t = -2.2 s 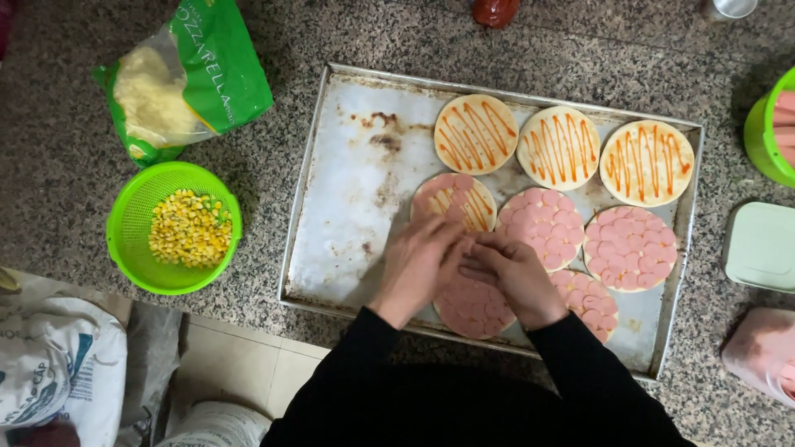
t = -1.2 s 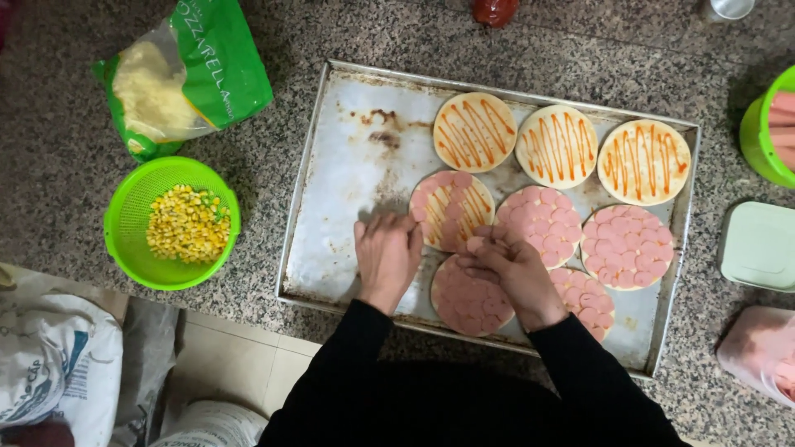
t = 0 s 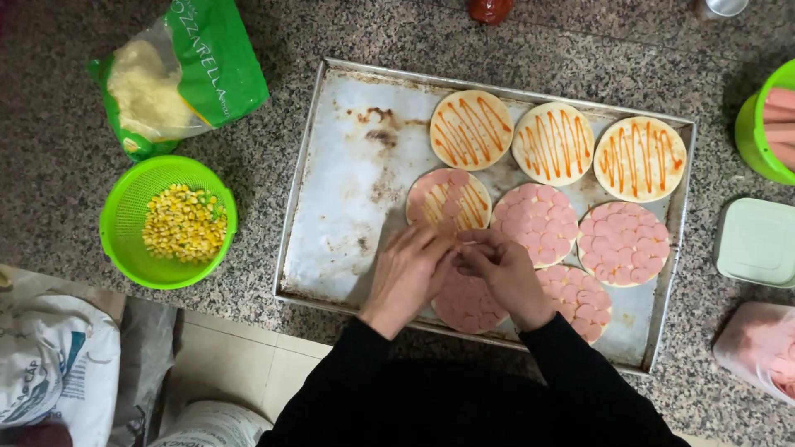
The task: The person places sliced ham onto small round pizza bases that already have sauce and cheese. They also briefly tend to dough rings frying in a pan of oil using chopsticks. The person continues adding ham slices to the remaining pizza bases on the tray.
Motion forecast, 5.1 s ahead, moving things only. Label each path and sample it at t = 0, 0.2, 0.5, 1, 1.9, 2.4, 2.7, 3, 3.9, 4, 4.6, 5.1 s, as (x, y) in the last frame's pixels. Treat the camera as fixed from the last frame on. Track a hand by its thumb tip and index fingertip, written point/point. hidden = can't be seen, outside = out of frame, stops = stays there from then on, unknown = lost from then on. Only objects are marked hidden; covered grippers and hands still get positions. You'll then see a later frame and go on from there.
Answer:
left hand: (454, 255)/(452, 249) (447, 251)/(447, 249) (424, 240)/(421, 241) (430, 238)/(421, 248) (459, 242)/(456, 236) (444, 215)/(441, 212) (447, 192)/(440, 191) (440, 191)/(433, 192) (508, 256)/(501, 257) (547, 281)/(538, 281) (647, 360)/(636, 363) (682, 388)/(672, 387)
right hand: (463, 251)/(459, 234) (465, 252)/(459, 234) (471, 250)/(464, 235) (473, 248)/(470, 240) (473, 231)/(458, 240) (483, 221)/(463, 227) (482, 229)/(465, 227) (482, 232)/(467, 228) (590, 276)/(568, 268) (683, 307)/(657, 299) outside outside

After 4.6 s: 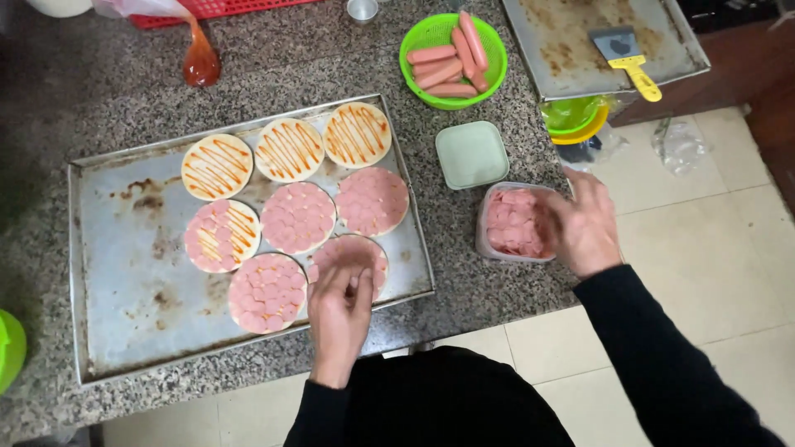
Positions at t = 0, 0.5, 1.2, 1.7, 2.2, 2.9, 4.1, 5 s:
handful of pink ham slices: hidden hidden (541, 218) (535, 204) (413, 233) (264, 251) (214, 251) (233, 243)
left hand: (370, 273)/(366, 281) (400, 282)/(398, 285) (411, 282)/(409, 281) (391, 292)/(391, 289) (353, 258)/(350, 247) (213, 262)/(217, 255) (203, 252)/(204, 251) (206, 235)/(197, 241)
right hand: (546, 213)/(536, 194) (538, 204)/(532, 190) (541, 219)/(541, 211) (539, 199)/(541, 195) (417, 208)/(414, 215) (254, 236)/(262, 241) (205, 241)/(212, 252) (224, 230)/(229, 239)

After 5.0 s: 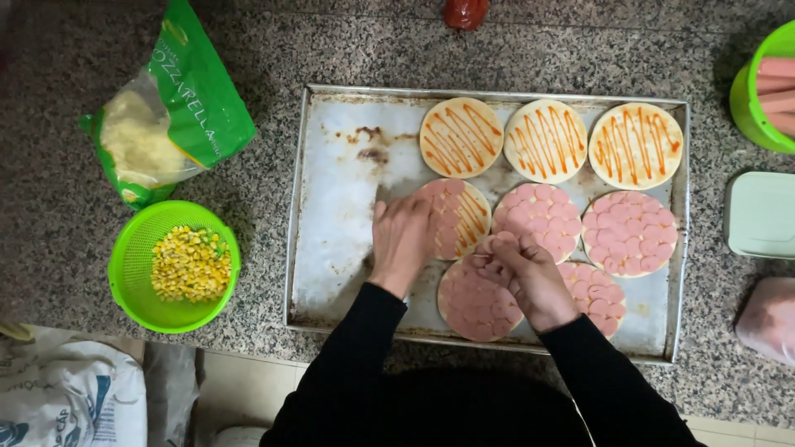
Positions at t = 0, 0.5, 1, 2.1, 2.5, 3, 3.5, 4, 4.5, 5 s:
handful of pink ham slices: (496, 253) (488, 255) (476, 263) stops
left hand: (436, 218)/(425, 221) (434, 212)/(426, 217) (468, 253)/(461, 253) (433, 234)/(422, 241) (468, 253)/(469, 252) (415, 216)/(407, 225) (429, 208)/(423, 209) (449, 220)/(443, 223) (405, 224)/(402, 227) (422, 218)/(417, 232)
right hand: (489, 235)/(489, 246) (478, 244)/(479, 244) (463, 246)/(470, 257) (480, 251)/(483, 254) (472, 253)/(468, 249) (476, 252)/(467, 246) (477, 256)/(472, 246) (472, 252)/(469, 245) (484, 254)/(473, 252) (478, 269)/(470, 242)

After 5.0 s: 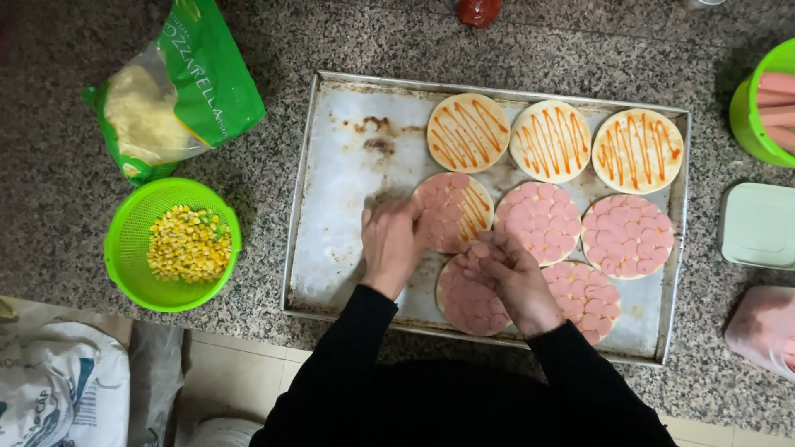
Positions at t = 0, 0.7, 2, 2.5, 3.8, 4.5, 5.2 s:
handful of pink ham slices: (479, 257) (490, 262) (521, 250) (516, 246) (526, 246) (520, 248) (531, 244)
left hand: (429, 209)/(422, 224) (482, 246)/(476, 249) (478, 188)/(466, 189) (519, 226)/(513, 223) (487, 198)/(477, 200) (517, 236)/(509, 232) (492, 214)/(476, 214)
right hand: (481, 263)/(474, 236) (490, 250)/(480, 238) (516, 243)/(521, 234) (528, 233)/(522, 234) (527, 233)/(525, 236) (522, 236)/(522, 238) (533, 237)/(528, 239)

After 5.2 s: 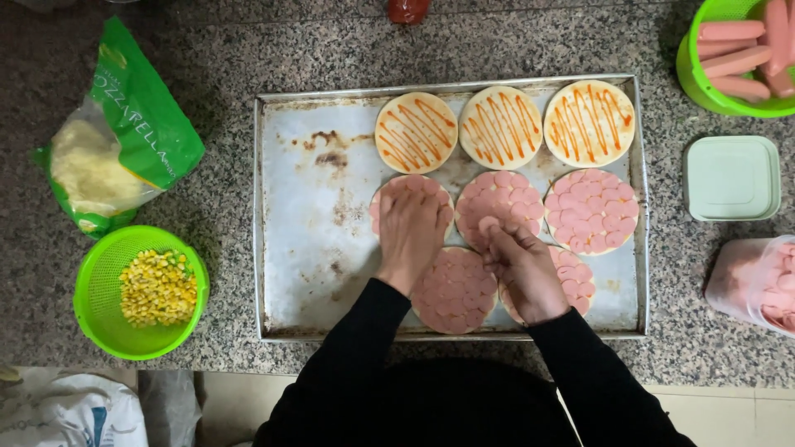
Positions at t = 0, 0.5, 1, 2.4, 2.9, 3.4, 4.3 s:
handful of pink ham slices: (491, 236) (480, 239) (478, 252) (486, 247) (484, 248) (466, 256) (473, 249)
left hand: (450, 211)/(436, 213) (468, 211)/(458, 215) (470, 243)/(468, 235) (449, 224)/(436, 220) (447, 223)/(434, 218) (460, 241)/(453, 236) (433, 238)/(423, 244)
right hand: (492, 229)/(488, 232) (486, 226)/(481, 235) (479, 235)/(475, 240) (492, 228)/(483, 233) (489, 226)/(479, 231) (464, 235)/(458, 241) (472, 246)/(472, 237)

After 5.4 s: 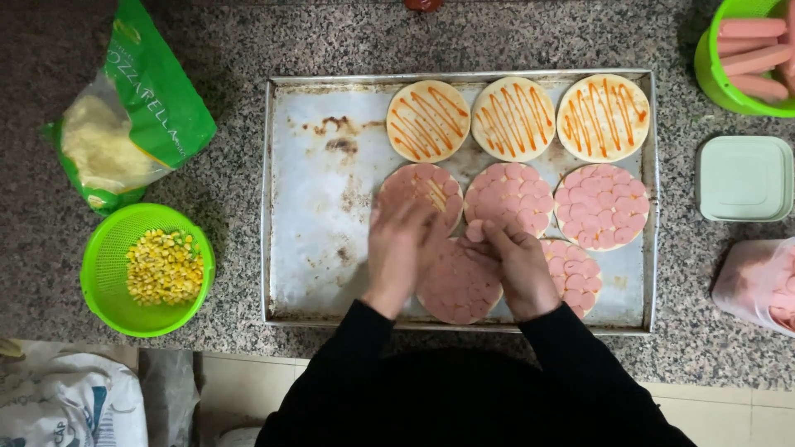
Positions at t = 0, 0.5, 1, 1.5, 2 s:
left hand: (449, 215)/(442, 218) (436, 187)/(428, 193) (464, 206)/(457, 208) (437, 208)/(434, 206) (438, 202)/(428, 206)

